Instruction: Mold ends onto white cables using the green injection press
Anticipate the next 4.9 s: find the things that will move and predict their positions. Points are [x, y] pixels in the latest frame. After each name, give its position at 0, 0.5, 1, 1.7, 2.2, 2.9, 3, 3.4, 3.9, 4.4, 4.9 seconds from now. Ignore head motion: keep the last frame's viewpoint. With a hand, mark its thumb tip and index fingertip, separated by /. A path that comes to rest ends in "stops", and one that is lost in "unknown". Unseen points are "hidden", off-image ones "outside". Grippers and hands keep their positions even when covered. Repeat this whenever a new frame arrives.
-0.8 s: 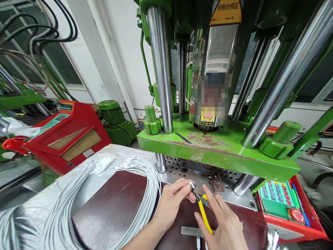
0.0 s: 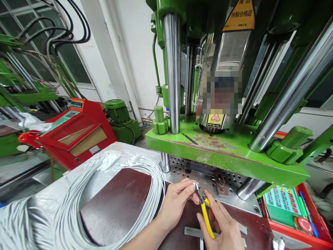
yellow-handled cutting pliers: [205, 208] [207, 207] [213, 204] [208, 207] stops
left hand: [196, 186]/[202, 189] [195, 184]/[199, 186] [193, 184]/[195, 183] [197, 187]/[200, 189] [196, 187]/[200, 189] [196, 187]/[200, 188] [196, 186]/[199, 188] [195, 185]/[199, 186] [196, 185]/[200, 186] [195, 188]/[199, 190] [196, 187]/[200, 194]
right hand: [202, 213]/[205, 192] [198, 215]/[202, 196] [206, 210]/[210, 191] [207, 214]/[210, 190] [207, 213]/[209, 190] [213, 213]/[209, 195] [214, 214]/[209, 196] [209, 211]/[206, 199] [208, 211]/[209, 189] stops

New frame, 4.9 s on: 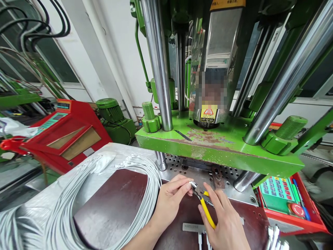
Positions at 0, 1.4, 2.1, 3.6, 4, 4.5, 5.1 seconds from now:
yellow-handled cutting pliers: [204, 202] [209, 218] outside outside outside outside [216, 248]
white cable with connector: [193, 184] [194, 204] [208, 219] [204, 238] [202, 235] [205, 230] [208, 217]
left hand: [192, 184]/[196, 190] [192, 192]/[199, 200] [202, 203]/[208, 208] [199, 221]/[206, 248] [199, 219]/[207, 244] [197, 221]/[211, 242] [202, 221]/[205, 210]
right hand: [203, 206]/[205, 184] [213, 220]/[211, 204] outside/[252, 232] outside/[222, 235] outside/[218, 231] unknown

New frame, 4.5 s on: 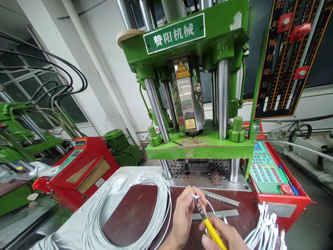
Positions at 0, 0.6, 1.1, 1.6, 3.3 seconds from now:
left hand: [191, 192]/[202, 204] [195, 193]/[199, 190] stops

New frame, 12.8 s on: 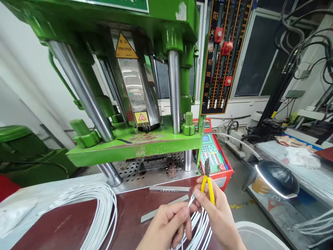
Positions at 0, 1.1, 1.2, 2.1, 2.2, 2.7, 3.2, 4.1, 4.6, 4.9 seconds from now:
yellow-handled cutting pliers: [207, 181] [194, 210] [194, 210] [193, 211] [193, 211] [191, 210] [198, 212] [192, 209] [192, 210] [193, 215]
white cable with connector: [190, 201] [178, 196] [178, 195] [179, 192] [179, 192] [178, 188] [173, 191] [178, 193] [176, 198] [176, 198]
left hand: [192, 206]/[196, 227] [183, 196]/[183, 214] [183, 195]/[183, 213] [181, 195]/[183, 209] [180, 196]/[185, 205] [177, 198]/[184, 189] [175, 192]/[180, 203] [176, 198]/[169, 217] [175, 198]/[166, 217] [176, 198]/[170, 219]
right hand: [197, 188]/[196, 184] [196, 221]/[195, 190] [196, 221]/[194, 190] [196, 221]/[194, 193] [196, 221]/[193, 193] [195, 220]/[190, 195] [198, 222]/[192, 195] [195, 218]/[189, 193] [195, 219]/[191, 193] [191, 224]/[183, 211]

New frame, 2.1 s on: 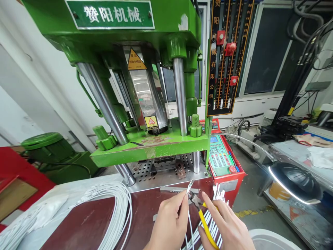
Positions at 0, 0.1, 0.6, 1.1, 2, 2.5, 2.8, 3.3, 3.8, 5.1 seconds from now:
white cable with connector: [188, 192] [188, 192] [187, 188] [182, 191] [187, 194] [185, 198] [186, 198] [185, 198] [184, 196] [186, 201]
left hand: [190, 195]/[193, 209] [190, 196]/[194, 205] [186, 198]/[193, 190] [185, 192]/[189, 204] [185, 198]/[179, 217] [184, 199]/[176, 216] [186, 198]/[181, 218] [186, 197]/[179, 216] [186, 196]/[186, 214] [187, 200]/[174, 215]
right hand: [206, 223]/[203, 194] [207, 223]/[202, 194] [206, 221]/[199, 196] [208, 224]/[202, 197] [206, 219]/[198, 194] [205, 220]/[200, 194] [201, 225]/[193, 212] [203, 220]/[200, 192] [198, 229]/[192, 213] [207, 219]/[201, 193]

